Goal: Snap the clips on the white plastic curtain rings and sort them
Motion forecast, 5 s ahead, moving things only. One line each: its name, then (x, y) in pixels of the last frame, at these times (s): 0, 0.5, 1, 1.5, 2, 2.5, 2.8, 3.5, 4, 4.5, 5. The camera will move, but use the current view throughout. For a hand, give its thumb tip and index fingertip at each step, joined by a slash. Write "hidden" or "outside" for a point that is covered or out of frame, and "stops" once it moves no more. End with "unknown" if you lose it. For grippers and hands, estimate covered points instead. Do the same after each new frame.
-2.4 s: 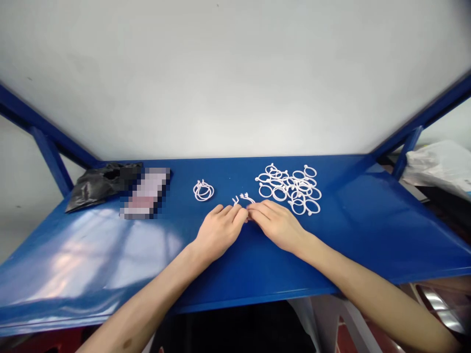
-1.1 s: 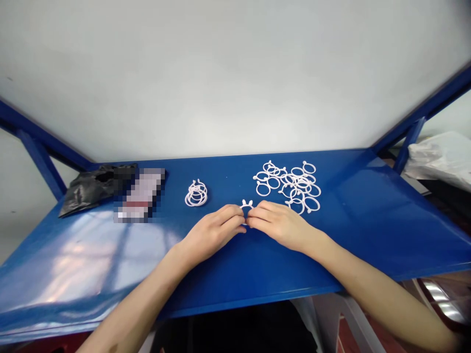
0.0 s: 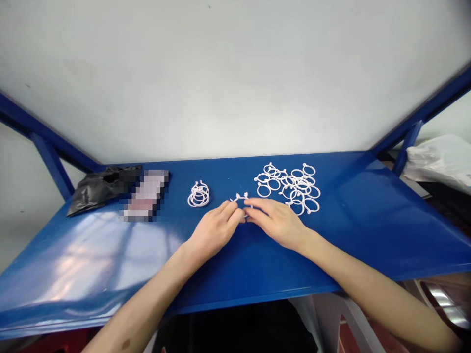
bunch of white curtain rings: (241, 205) (203, 190) (204, 188) (204, 188) (204, 188) (204, 188) (204, 188) (204, 188) (204, 188) (204, 188) hidden
bunch of white curtain rings: (265, 187) (265, 187) (261, 187) (260, 187) (241, 205) (242, 198) (242, 202) (245, 207) (244, 210) (244, 207) (211, 189)
left hand: (240, 215)/(237, 220) (213, 197)/(210, 192) (235, 214)/(235, 210) (236, 216)/(236, 211) (235, 205)/(237, 201) (237, 201)/(237, 203) (238, 204)/(239, 211) (243, 221)/(243, 225) (238, 222)/(239, 231) (240, 214)/(238, 226) (213, 198)/(216, 198)
right hand: (252, 215)/(244, 211) (274, 189)/(273, 191) (263, 194)/(262, 195) (262, 195)/(263, 196) (248, 218)/(248, 216) (248, 210)/(246, 209) (244, 215)/(240, 214) (244, 218)/(248, 223) (249, 221)/(250, 226) (251, 215)/(249, 222) (284, 190)/(281, 186)

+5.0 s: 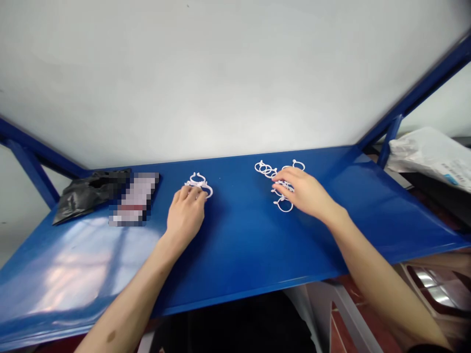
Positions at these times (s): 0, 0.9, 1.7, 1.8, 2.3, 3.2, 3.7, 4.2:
bunch of white curtain rings: (283, 191) (283, 203) (285, 203) (285, 204) (272, 192) (236, 208) (234, 212) (233, 205)
left hand: (205, 197)/(209, 198) (229, 209)/(228, 207) (231, 212)/(230, 210) (231, 212)/(230, 210) (230, 212)/(231, 211) (234, 219)/(241, 218) (233, 223)/(236, 227) (231, 213)/(230, 220)
right hand: (274, 186)/(271, 183) (277, 198)/(280, 196) (283, 199)/(283, 201) (283, 198)/(282, 200) (272, 185)/(267, 187) (238, 204)/(241, 201) (239, 216)/(241, 218) (243, 207)/(244, 213)

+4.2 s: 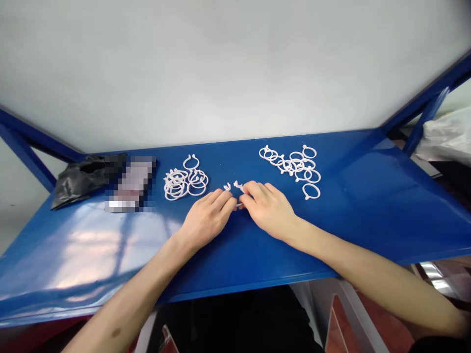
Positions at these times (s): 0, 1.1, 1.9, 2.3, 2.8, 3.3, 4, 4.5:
bunch of white curtain rings: (234, 194) (197, 180) (190, 181) (190, 181) hidden hidden hidden hidden
bunch of white curtain rings: (288, 167) (287, 165) (247, 192) (246, 192) (244, 196) stops
left hand: (232, 203)/(231, 211) (205, 184)/(202, 182) (233, 206)/(235, 197) (236, 205)/(240, 196) (236, 207)/(231, 208) (233, 206)/(235, 207) (249, 199)/(247, 200) (239, 203)/(243, 196)
right hand: (245, 197)/(246, 203) (286, 170)/(287, 168) (253, 201)/(251, 199) (253, 199)/(254, 197) (264, 197)/(257, 198) (262, 186)/(259, 185) (271, 182)/(273, 185) (266, 192)/(266, 194)

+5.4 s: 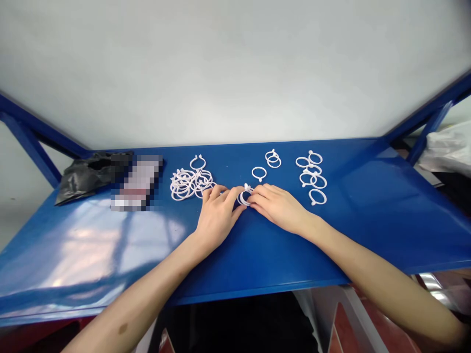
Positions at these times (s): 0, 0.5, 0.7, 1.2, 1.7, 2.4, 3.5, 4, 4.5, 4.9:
bunch of white curtain rings: (246, 196) (247, 199) (247, 200) (248, 204) (239, 192) (198, 181) (195, 182) (195, 182) hidden hidden
bunch of white curtain rings: (311, 178) (311, 178) (311, 178) (311, 178) (311, 178) (311, 184) (259, 200) (252, 203) (249, 203) (246, 202)
white curtain ring: (317, 196) (317, 196) (317, 196) (317, 196) (317, 196) (317, 196) (317, 196) (317, 196) (317, 196) (294, 200)
left hand: (244, 203)/(244, 191) (246, 206)/(245, 205) (246, 205)/(243, 209) (248, 212)/(243, 218) (235, 202)/(235, 207) (206, 177)/(204, 175) (257, 213)/(248, 215) (251, 213)/(245, 212) (247, 210)/(247, 209) (240, 205)/(243, 209)
right hand: (251, 205)/(249, 203) (251, 208)/(250, 209) (253, 206)/(252, 210) (256, 210)/(253, 217) (258, 203)/(248, 190) (310, 183)/(309, 184) (257, 207)/(263, 208) (256, 212)/(251, 207) (315, 192)/(309, 188) (292, 194)/(297, 199)

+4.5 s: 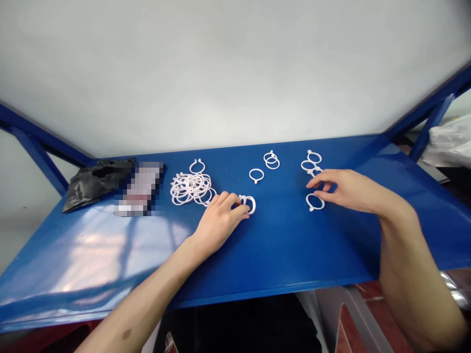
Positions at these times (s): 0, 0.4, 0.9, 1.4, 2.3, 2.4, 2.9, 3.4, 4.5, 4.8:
bunch of white curtain rings: (248, 205) (244, 204) (245, 204) (239, 203) (239, 198) (241, 199) (240, 196) (207, 171) (219, 169) (219, 169)
white curtain ring: (315, 201) (291, 200) (283, 198) (245, 201) (241, 197) (243, 198) (242, 196) (209, 172) (222, 171) (222, 171)
white curtain ring: (308, 166) (308, 166) (308, 166) (308, 166) (308, 166) (308, 166) (308, 166) hidden (269, 181) (256, 189)
white curtain ring: (318, 174) (318, 174) (318, 174) (318, 174) (318, 174) (318, 174) (318, 174) hidden (282, 188) (282, 187)
left hand: (246, 212)/(247, 211) (239, 208)/(242, 211) (238, 210)/(242, 211) (240, 208)/(239, 207) (236, 211)/(243, 215) (238, 212)/(243, 215) (240, 205)/(238, 214) (210, 184)/(213, 182) (227, 196)/(231, 189) (236, 203)/(244, 191)
right hand: (315, 192)/(308, 188) (291, 194)/(296, 199) (288, 203)/(289, 207) (246, 211)/(247, 212) (248, 207)/(245, 211) (250, 207)/(248, 211) (249, 204)/(249, 208) (277, 170)/(272, 158) (272, 191)/(268, 186) (265, 199)/(258, 195)

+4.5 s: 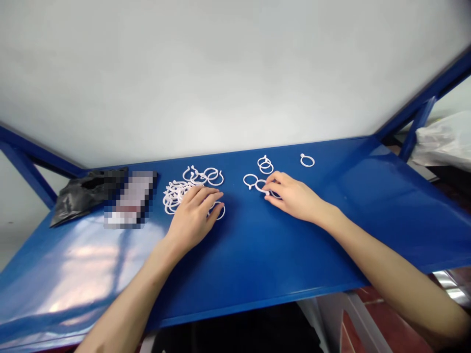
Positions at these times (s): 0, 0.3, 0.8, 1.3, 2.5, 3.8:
white curtain ring: (263, 186) (249, 196) (235, 203) (234, 202) (232, 202) (239, 209)
white curtain ring: (276, 193) (276, 193) (275, 192) (275, 192) (275, 192) (248, 199)
white curtain ring: (308, 161) (308, 161) (308, 161) (308, 161) (291, 168) (250, 197)
left hand: (221, 203)/(224, 196) (231, 210)/(238, 198) (236, 212)/(238, 213) (235, 211)/(237, 214) (233, 212)/(242, 204) (241, 218)/(236, 214)
right hand: (267, 196)/(263, 191) (259, 205)/(253, 201) (277, 169)/(275, 178) (278, 165)/(300, 178) (287, 174)/(286, 171) (255, 207)/(252, 205)

